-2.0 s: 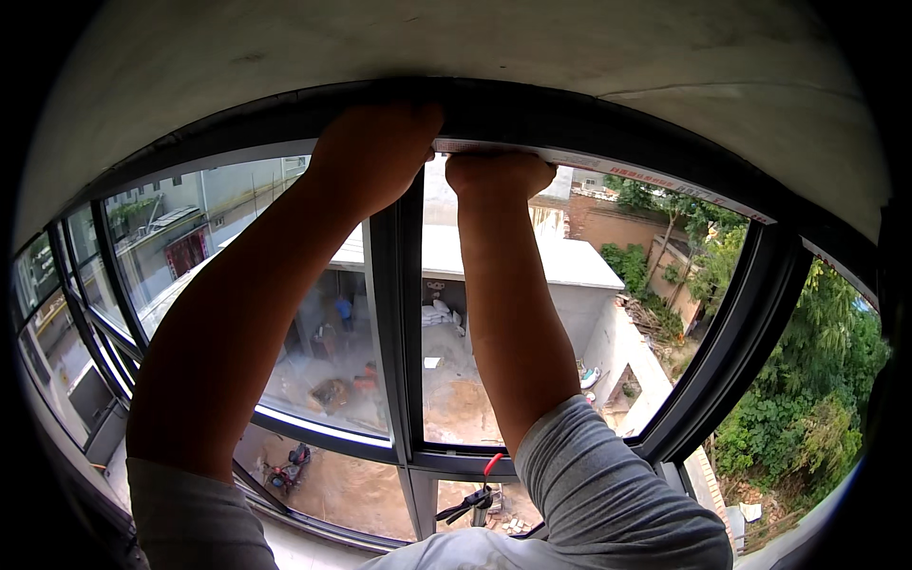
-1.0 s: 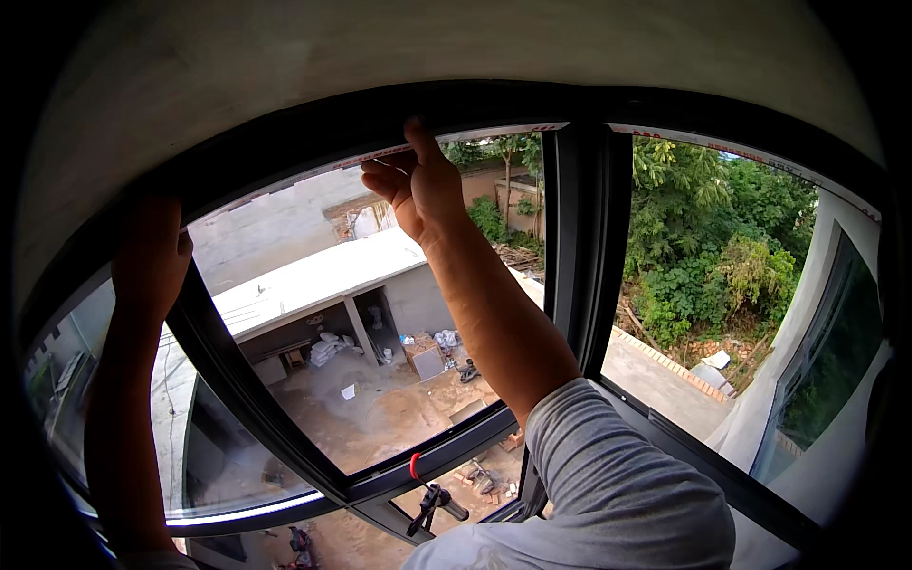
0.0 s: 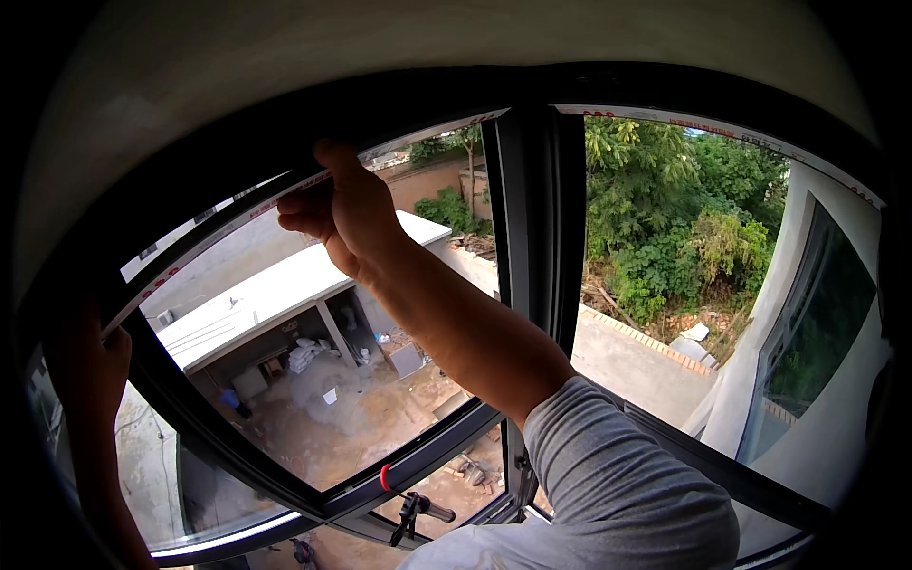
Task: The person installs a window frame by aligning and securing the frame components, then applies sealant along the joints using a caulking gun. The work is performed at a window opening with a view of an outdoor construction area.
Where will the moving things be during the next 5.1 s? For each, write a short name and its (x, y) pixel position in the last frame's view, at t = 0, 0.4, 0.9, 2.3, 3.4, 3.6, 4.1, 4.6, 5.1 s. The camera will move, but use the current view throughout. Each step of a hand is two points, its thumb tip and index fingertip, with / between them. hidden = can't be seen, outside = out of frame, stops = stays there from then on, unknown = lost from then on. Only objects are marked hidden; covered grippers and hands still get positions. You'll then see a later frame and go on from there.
dark gray aluminum glazing bead with printed film: (278, 188) (293, 206) (264, 234) (356, 517) (357, 513) (358, 513) (352, 519) (368, 518) (365, 528)
left hand: (109, 328)/(100, 308) (126, 344)/(113, 335) (103, 406)/(92, 408) (314, 496)/(302, 487) (323, 491)/(310, 484) (320, 494)/(310, 488) (338, 510)/(328, 507) (333, 490)/(321, 483) (340, 496)/(329, 493)
right hand: (324, 150)/(298, 177) (318, 166)/(296, 190) (270, 213)/(257, 234) (353, 527)/(348, 524) (352, 523)/(341, 511) (353, 524)/(340, 510) (351, 526)/(346, 516) (363, 516)/(360, 513) (359, 522)/(355, 519)

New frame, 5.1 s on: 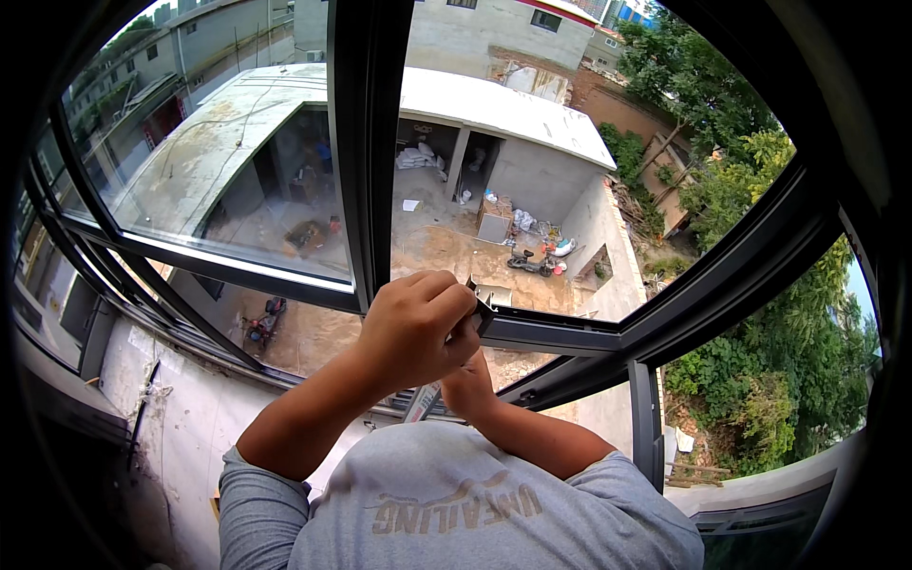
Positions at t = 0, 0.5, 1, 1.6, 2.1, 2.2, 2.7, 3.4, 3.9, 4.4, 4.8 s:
dark gray aluminum glazing bead with printed film: (443, 368) (454, 358) (525, 350) (567, 369) (564, 351) (555, 349) (521, 344) (502, 350) (532, 353) (514, 359) (519, 365)
black rubber gasket strip: hidden (443, 353) (403, 390) (207, 427) hidden hidden hidden hidden hidden hidden hidden
left hand: (464, 323)/(462, 313) (421, 353)/(426, 346) (380, 414)/(368, 400) (159, 429)/(156, 439) (216, 394)/(215, 401) (284, 384)/(284, 388) (364, 370)/(360, 364) (342, 370)/(338, 371) (243, 386)/(247, 384) (232, 391)/(233, 398) (353, 425)/(343, 382)
right hand: (428, 351)/(426, 345) (426, 357)/(432, 343) (611, 274)/(583, 291) (739, 280)/(720, 287) (739, 284)/(721, 290) (731, 282)/(712, 288) (719, 297)/(694, 298) (711, 297)/(684, 296) (717, 293)/(694, 293) (700, 285)/(681, 284) (680, 305)/(647, 299)

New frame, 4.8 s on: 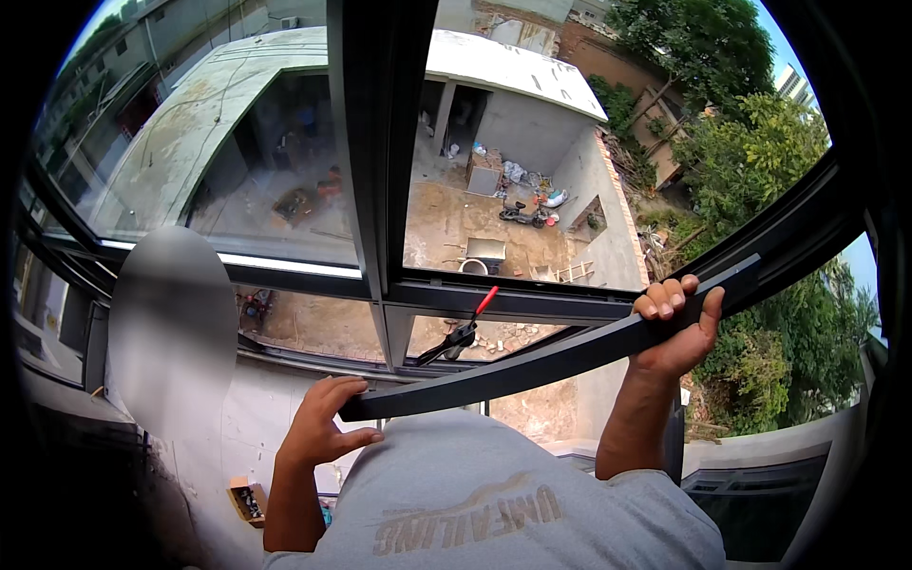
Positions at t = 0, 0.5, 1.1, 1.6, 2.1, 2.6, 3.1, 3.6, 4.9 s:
dark gray aluminum glazing bead with printed film: (563, 361) (568, 377) (638, 440) (638, 434) (542, 340) (517, 326) (504, 327) (454, 337) (522, 347)
dark gray aluminum glazing bead: (755, 231) (755, 231) (755, 231) (755, 231) (755, 231) (741, 225) (746, 230) (746, 231) (735, 466)
left hand: (378, 433)/(359, 386) (396, 394)/(381, 371) (462, 406)/(462, 377) (486, 427)/(485, 393) (479, 407)/(477, 389) (453, 401)/(453, 386) (440, 390)/(446, 381) (395, 403)/(394, 393) (451, 400)/(454, 386)
right hand: (722, 291)/(693, 285) (548, 425)/(560, 422) (682, 463)/(694, 462) (700, 428)/(692, 424) (706, 350)/(683, 334) (769, 173)/(787, 179) (770, 165)/(783, 180) (806, 171)/(819, 160) (730, 474)/(725, 469)

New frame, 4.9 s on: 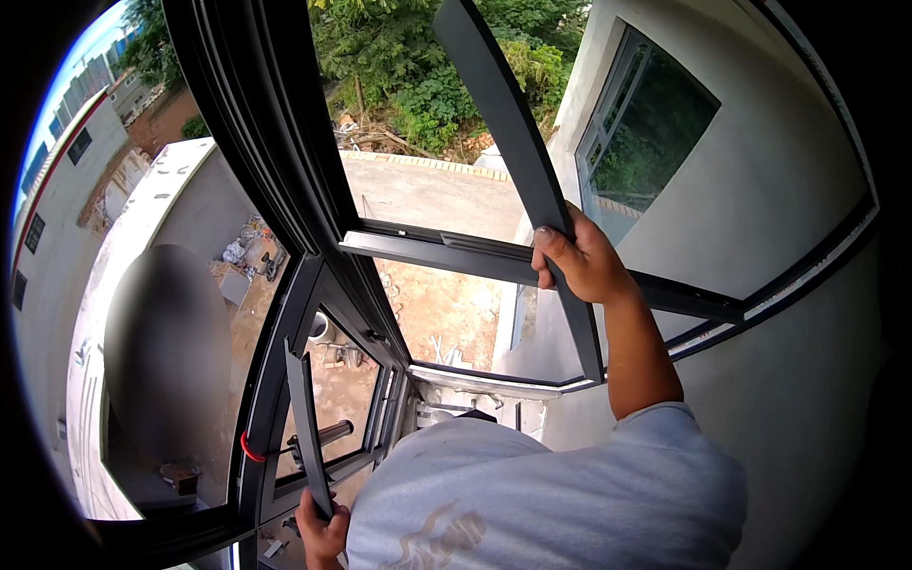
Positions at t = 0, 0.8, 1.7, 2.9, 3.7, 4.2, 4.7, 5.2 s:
dark gray aluminum glazing bead with printed film: (305, 423) (310, 410) (330, 407) (328, 411) (321, 403) (320, 400) (342, 386) (453, 260)
dark gray aluminum glazing bead: (542, 199) (579, 239) (586, 262) (591, 270) (587, 273) (565, 272) (512, 258) (512, 258)
left hand: (340, 507)/(328, 501) (343, 495)/(334, 487) (353, 490)/(345, 482) (350, 491)/(342, 484) (346, 489)/(339, 478) (348, 484)/(337, 470) (358, 475)/(347, 468) (411, 443)/(370, 400)
right hand: (537, 232)/(533, 226) (571, 252)/(577, 238) (621, 252)/(605, 264) (618, 256)/(609, 284) (610, 265)/(602, 294) (563, 282)/(584, 255) (555, 294)/(565, 268) (410, 314)/(396, 320)

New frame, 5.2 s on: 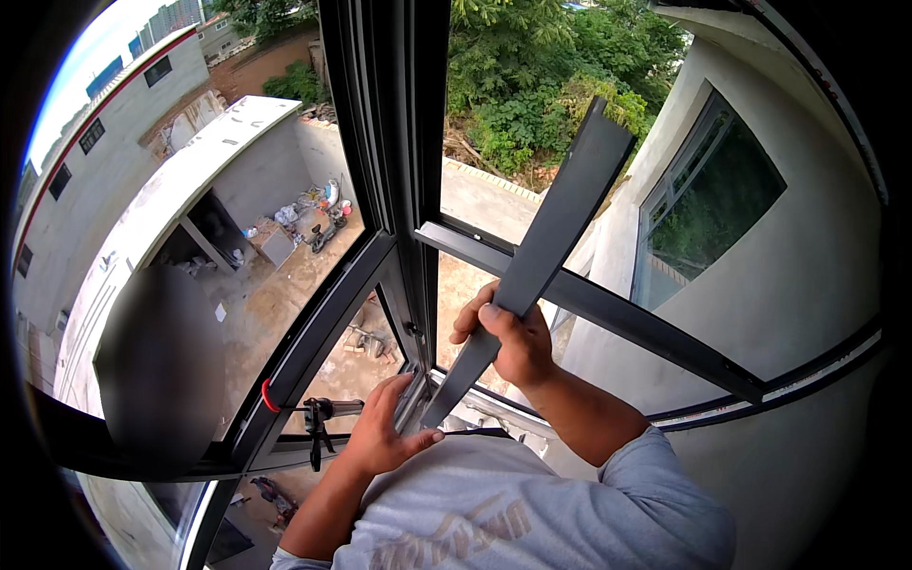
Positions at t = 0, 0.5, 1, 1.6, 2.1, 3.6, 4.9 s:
dark gray aluminum glazing bead with printed film: (534, 271) (568, 111) (493, 63) (481, 76) (491, 122) stops
black caulking gun with red hook: (325, 409) (325, 409) (325, 409) (325, 409) (325, 409) (341, 427) (313, 463)
left hand: (438, 432)/(412, 381) (374, 478)/(365, 465) (374, 481)/(364, 468) (371, 480)/(363, 470) (351, 479)/(344, 485) (342, 522)/(338, 522) (279, 541)/(273, 516)
right hand: (489, 306)/(472, 309) (570, 63)/(552, 60) (476, 53)/(469, 68) (460, 63)/(460, 77) (568, 77)/(571, 81) (356, 436)/(369, 428) (458, 362)/(409, 356)

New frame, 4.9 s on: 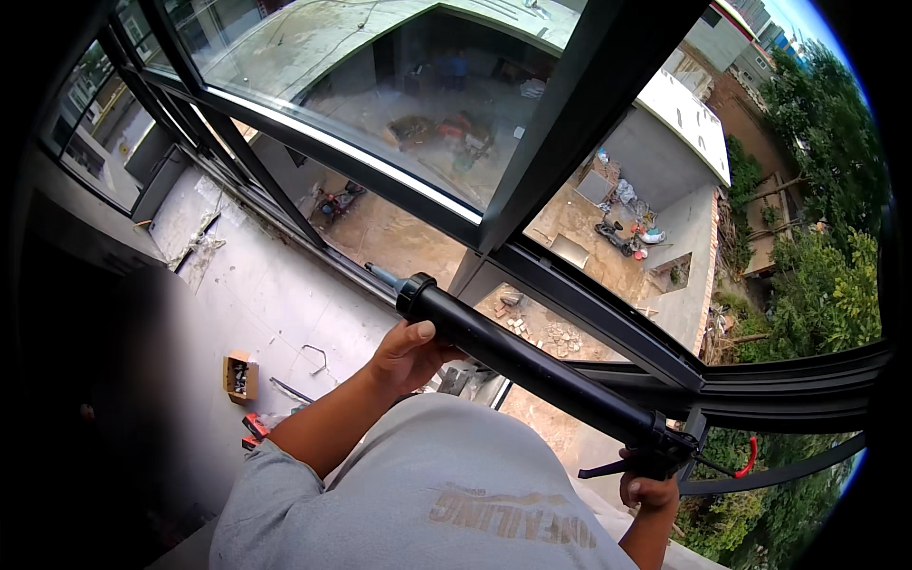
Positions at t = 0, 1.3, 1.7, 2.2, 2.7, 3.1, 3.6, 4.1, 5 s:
black caulking gun with red hook: (539, 370) (658, 307) (663, 269) (661, 274) (649, 321) (642, 330) (626, 350) (597, 381) (606, 383)
left hand: (424, 322)/(453, 309) (577, 246)/(593, 266) (573, 231)/(594, 250) (572, 231)/(593, 249) (568, 250)/(588, 273) (568, 253)/(587, 278) (557, 255)/(572, 286) (549, 273)/(561, 301) (556, 265)/(566, 296)
right hand: (632, 492)/(630, 443) (764, 420)/(757, 382) (788, 341)/(773, 319) (785, 345)/(772, 340) (744, 449)/(740, 414) (729, 471)/(728, 425) (685, 501)/(691, 463) (632, 537)/(647, 516) outside/(659, 542)

